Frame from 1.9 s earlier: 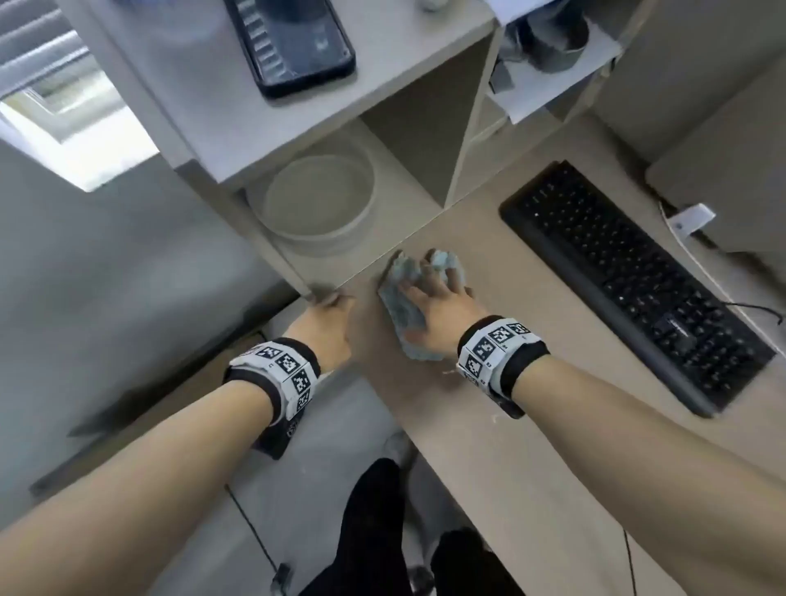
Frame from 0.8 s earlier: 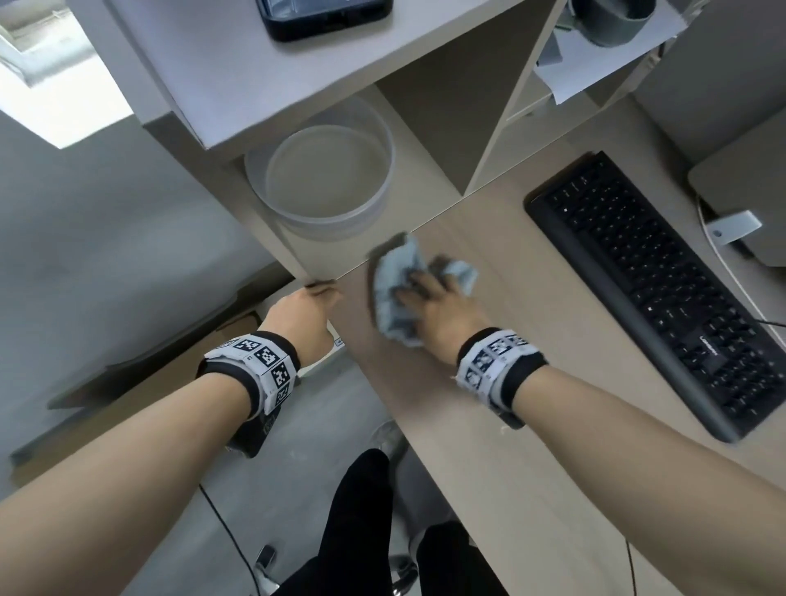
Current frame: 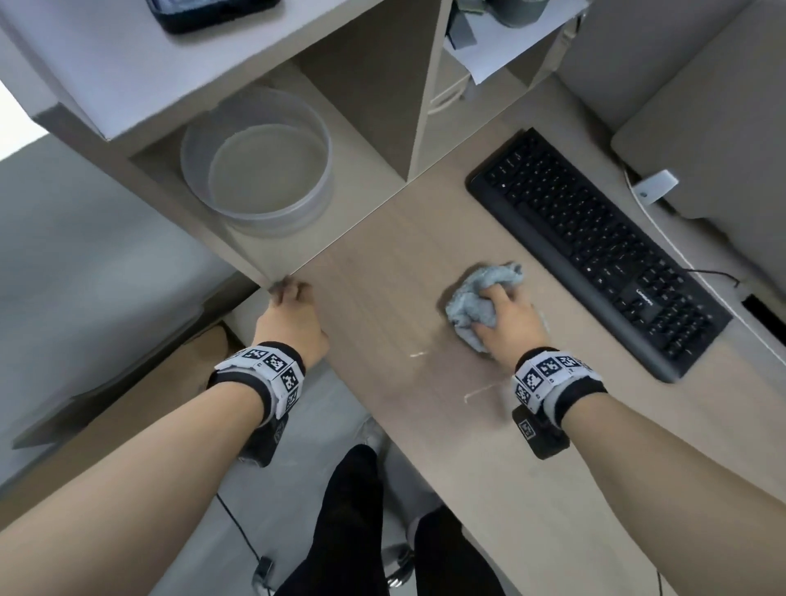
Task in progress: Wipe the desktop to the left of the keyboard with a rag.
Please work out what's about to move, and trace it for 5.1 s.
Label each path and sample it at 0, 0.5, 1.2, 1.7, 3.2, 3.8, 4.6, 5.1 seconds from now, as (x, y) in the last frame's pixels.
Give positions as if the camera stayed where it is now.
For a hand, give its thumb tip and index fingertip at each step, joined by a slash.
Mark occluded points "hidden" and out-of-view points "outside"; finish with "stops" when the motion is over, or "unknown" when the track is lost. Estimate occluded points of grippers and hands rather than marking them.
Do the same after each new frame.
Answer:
light blue rag: (481, 304) (460, 338) (444, 328) (404, 351) (480, 241) (375, 251) (389, 349) (508, 390)
left hand: (312, 332)/(305, 291) (314, 328)/(304, 289) (313, 308)/(304, 297) (313, 313)/(305, 303) (292, 321)/(310, 287) (269, 319)/(295, 283) (296, 333)/(301, 314) (390, 383)/(376, 346)
right hand: (476, 326)/(480, 293) (458, 362)/(462, 329) (450, 365)/(437, 320) (416, 374)/(403, 343) (470, 271)/(476, 235) (374, 294)/(369, 254) (401, 375)/(383, 342) (518, 427)/(515, 380)

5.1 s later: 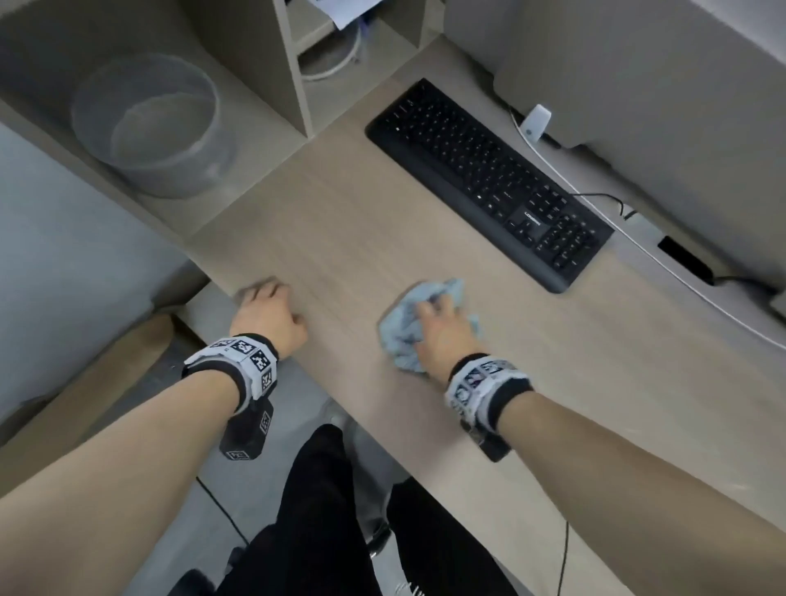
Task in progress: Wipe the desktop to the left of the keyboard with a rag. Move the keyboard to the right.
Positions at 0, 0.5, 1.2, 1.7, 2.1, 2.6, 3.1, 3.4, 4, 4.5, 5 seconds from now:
light blue rag: (420, 321) (452, 328) (422, 329) (367, 316) (367, 322) (349, 354) (440, 379) stops
black keyboard: (489, 183) (489, 183) (489, 183) (489, 183) (489, 183) (489, 183) (489, 183) (488, 179) (480, 188) (586, 276) (775, 448)
left hand: (298, 318)/(286, 287) (283, 325)/(288, 287) (285, 323)/(288, 292) (269, 333)/(289, 291) (224, 326)/(241, 284) (230, 308)/(243, 286) (370, 239)/(366, 230) (399, 162)/(376, 154) (425, 107)/(400, 117) (534, 185)/(491, 177) (709, 354)/(649, 330)
right hand: (424, 348)/(420, 307) (455, 339)/(456, 313) (428, 346)/(421, 311) (365, 329)/(372, 302) (368, 331)/(373, 303) (353, 367)/(352, 335) (457, 316)/(479, 317) (565, 235)/(568, 255) (594, 224)/(605, 255) (743, 333)/(735, 373) outside

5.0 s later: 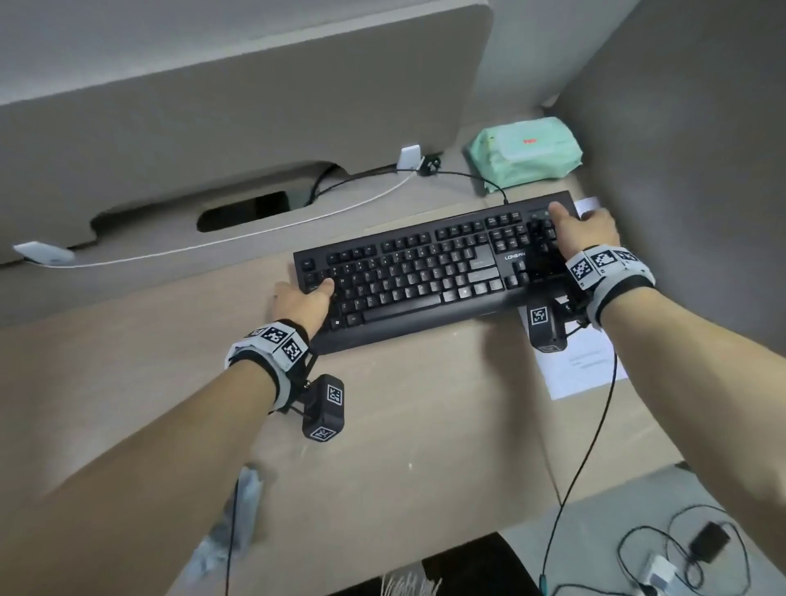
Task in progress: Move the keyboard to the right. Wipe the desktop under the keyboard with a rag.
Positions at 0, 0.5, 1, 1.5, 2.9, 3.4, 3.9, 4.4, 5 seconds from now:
light blue rag: (225, 522) (225, 522) (225, 522) (225, 522) (250, 323) (294, 267) (251, 286) (165, 356) (169, 371)
black keyboard: (438, 270) (475, 262) (498, 254) stops
left hand: (330, 278)/(300, 294) (392, 261)/(364, 283) (343, 289)/(326, 290) (113, 419)/(106, 423) (77, 439)/(75, 421) (114, 380)/(101, 362) (114, 383)/(100, 360) (105, 389)/(100, 358) (103, 393)/(101, 360)
right hand: (555, 204)/(579, 221) (591, 205)/(615, 212) (529, 221)/(551, 214) (245, 369)/(256, 365) (256, 352)/(253, 321) (288, 285)/(296, 257) (256, 291)/(250, 279) (179, 387)/(168, 361) (186, 403)/(145, 376)

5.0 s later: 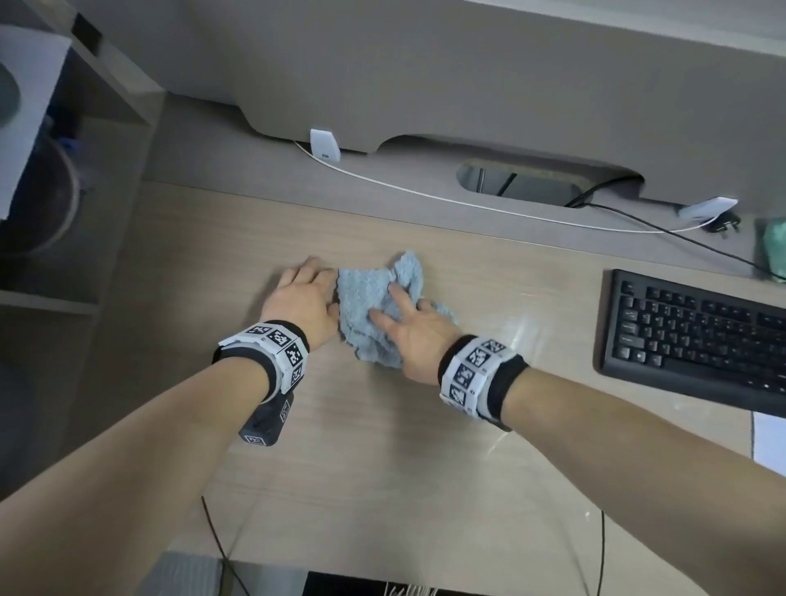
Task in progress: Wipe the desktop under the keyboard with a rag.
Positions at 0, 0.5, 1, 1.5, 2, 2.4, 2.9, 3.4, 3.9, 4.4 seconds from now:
light blue rag: (386, 310) (478, 306) (472, 269) (445, 238) (334, 359) (327, 294) (408, 266) (329, 229) (209, 210) (163, 209)
left hand: (331, 305)/(333, 271) (327, 310)/(332, 273) (317, 313)/(332, 271) (279, 308)/(292, 266) (205, 328)/(220, 284) (200, 328)/(218, 282) (195, 320)/(219, 282) (149, 294)/(139, 259) (147, 297)/(133, 256) (142, 301)/(133, 255)
right hand: (406, 352)/(373, 307) (472, 332)/(487, 303) (468, 300)/(477, 276) (450, 263)/(447, 228) (347, 393)/(325, 346) (340, 321)/(327, 272) (414, 274)/(414, 258) (328, 259)/(328, 214) (235, 240)/(201, 201) (186, 229)/(163, 205)

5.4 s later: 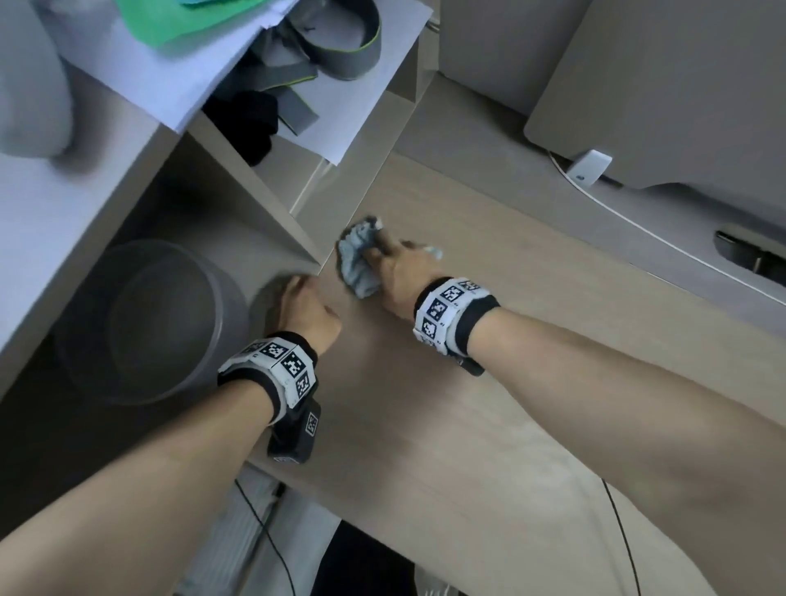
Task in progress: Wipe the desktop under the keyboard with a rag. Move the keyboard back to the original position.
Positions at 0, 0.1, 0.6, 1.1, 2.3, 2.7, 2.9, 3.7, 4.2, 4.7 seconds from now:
light blue rag: (370, 257) (354, 300) (340, 298) (439, 265) (538, 225) (596, 284) (671, 339) (691, 495) outside outside
left hand: (319, 308)/(321, 297) (321, 310)/(321, 308) (314, 325)/(312, 290) (318, 327)/(318, 295) (398, 290)/(417, 248) (398, 290)/(411, 249) (412, 291)/(422, 251) (505, 340)/(518, 313) (733, 438)/(727, 426) outside
right hand: (389, 283)/(369, 249) (376, 322)/(347, 292) (358, 321)/(340, 294) (452, 308)/(442, 265) (540, 263)/(550, 220) (595, 313)/(613, 273) (663, 360)/(689, 337) (683, 516)/(720, 495) outside outside

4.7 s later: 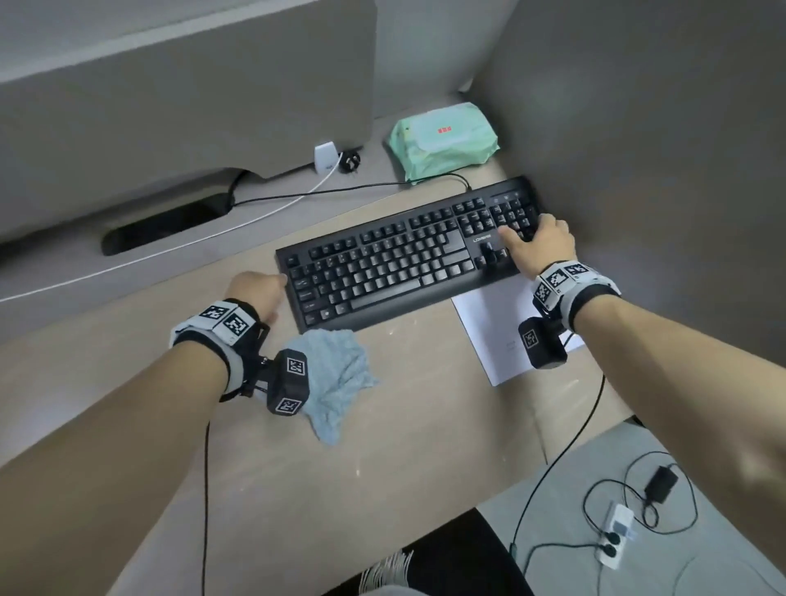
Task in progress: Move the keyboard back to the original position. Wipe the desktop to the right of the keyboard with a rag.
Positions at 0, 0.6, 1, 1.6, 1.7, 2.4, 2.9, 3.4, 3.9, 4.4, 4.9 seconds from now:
light blue rag: (327, 379) (327, 379) (327, 379) (327, 379) (327, 379) (327, 379) (327, 379) (313, 348) (290, 285) (275, 243) (302, 227)
black keyboard: (410, 256) (393, 256) (258, 295) outside outside outside outside stops
left hand: (281, 283)/(280, 291) (268, 250)/(262, 261) (88, 309)/(88, 324) outside outside outside (24, 370)/(21, 337) (162, 356)/(159, 319) (180, 351)/(166, 314) (175, 353)/(166, 312) (165, 352)/(166, 315)
right hand: (502, 229)/(541, 225) (492, 209)/(528, 225) (358, 234)/(412, 240) (55, 318)/(133, 318) (38, 323)/(111, 319) (42, 338)/(95, 347) (223, 357)/(260, 346) (309, 376)/(307, 336) (267, 338)/(267, 290) (272, 297)/(254, 256) (281, 270)/(277, 233)

